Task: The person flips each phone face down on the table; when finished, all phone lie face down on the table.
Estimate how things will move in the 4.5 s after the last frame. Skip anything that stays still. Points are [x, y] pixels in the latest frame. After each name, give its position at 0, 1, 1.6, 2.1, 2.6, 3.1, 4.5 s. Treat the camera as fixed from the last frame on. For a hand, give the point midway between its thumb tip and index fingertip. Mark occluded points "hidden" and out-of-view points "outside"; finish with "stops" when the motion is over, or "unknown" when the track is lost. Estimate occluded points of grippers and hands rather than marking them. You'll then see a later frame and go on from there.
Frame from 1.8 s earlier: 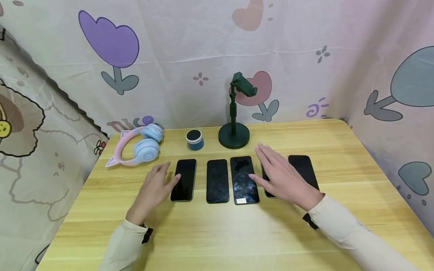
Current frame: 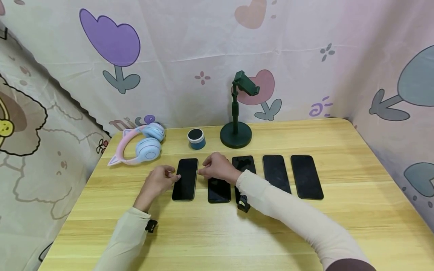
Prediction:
left hand: [172, 174] [174, 175] [175, 176] [175, 176] [178, 176] [182, 175] [184, 171]
right hand: [195, 170] [190, 177] [190, 177] [193, 176] [193, 173] [191, 172] [185, 170]

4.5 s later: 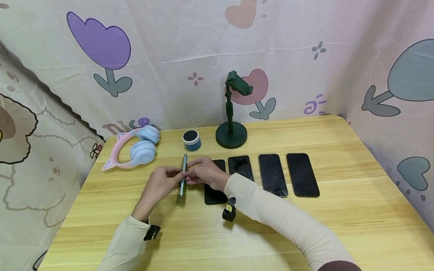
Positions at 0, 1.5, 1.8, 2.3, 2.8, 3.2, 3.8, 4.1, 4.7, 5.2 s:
left hand: [179, 173] [163, 173] [162, 174] [162, 180] [165, 183] [164, 179] [177, 176] [186, 176] [200, 178] [200, 182]
right hand: [180, 172] [172, 175] [173, 175] [175, 177] [176, 178] [178, 176] [191, 172] [205, 171] [219, 169] [218, 171]

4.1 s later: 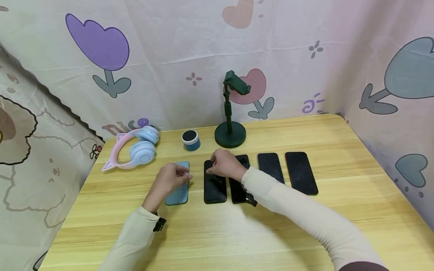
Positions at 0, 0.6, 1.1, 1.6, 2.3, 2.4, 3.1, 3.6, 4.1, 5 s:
left hand: [185, 176] [199, 177] [199, 181] [198, 182] [198, 180] [197, 181] [201, 177] [202, 177] [205, 175] [207, 171]
right hand: [204, 171] [218, 169] [217, 170] [216, 170] [215, 168] [216, 167] [214, 162] [214, 162] [215, 162] [208, 162]

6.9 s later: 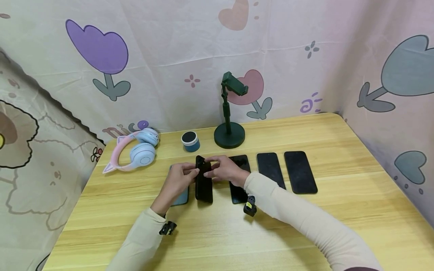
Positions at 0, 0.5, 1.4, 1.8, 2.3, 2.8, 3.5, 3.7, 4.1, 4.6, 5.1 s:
left hand: [194, 169] [192, 171] [192, 176] [192, 176] [196, 173] [208, 174] [222, 178] stops
right hand: [199, 168] [200, 170] [200, 173] [201, 174] [205, 173] [227, 166] [243, 163] [242, 167] [241, 168] [237, 162] [236, 162]

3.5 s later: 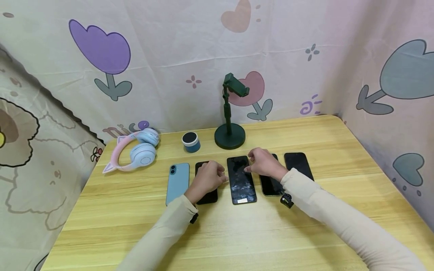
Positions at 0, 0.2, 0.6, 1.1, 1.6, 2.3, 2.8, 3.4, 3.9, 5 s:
large black smartphone with sticker: [241, 180] [241, 180] [240, 180] [239, 180] [238, 180] [240, 178] [239, 177] [237, 176] [236, 176] [232, 176]
left hand: [223, 179] [222, 181] [224, 182] [224, 182] [224, 181] [224, 181] [230, 178] [235, 171] [235, 170] [230, 170]
right hand: [243, 164] [242, 168] [242, 169] [237, 163] [237, 163] [238, 159] [237, 157] [235, 156] [233, 153] [228, 158]

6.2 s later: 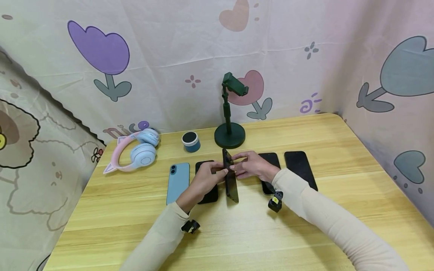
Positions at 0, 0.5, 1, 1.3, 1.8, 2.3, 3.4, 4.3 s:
left hand: [224, 170] [223, 171] [221, 174] [220, 175] [220, 176] [222, 177] [239, 176] [257, 177]
right hand: [227, 164] [228, 166] [229, 166] [229, 167] [231, 167] [231, 168] [252, 163] [274, 164]

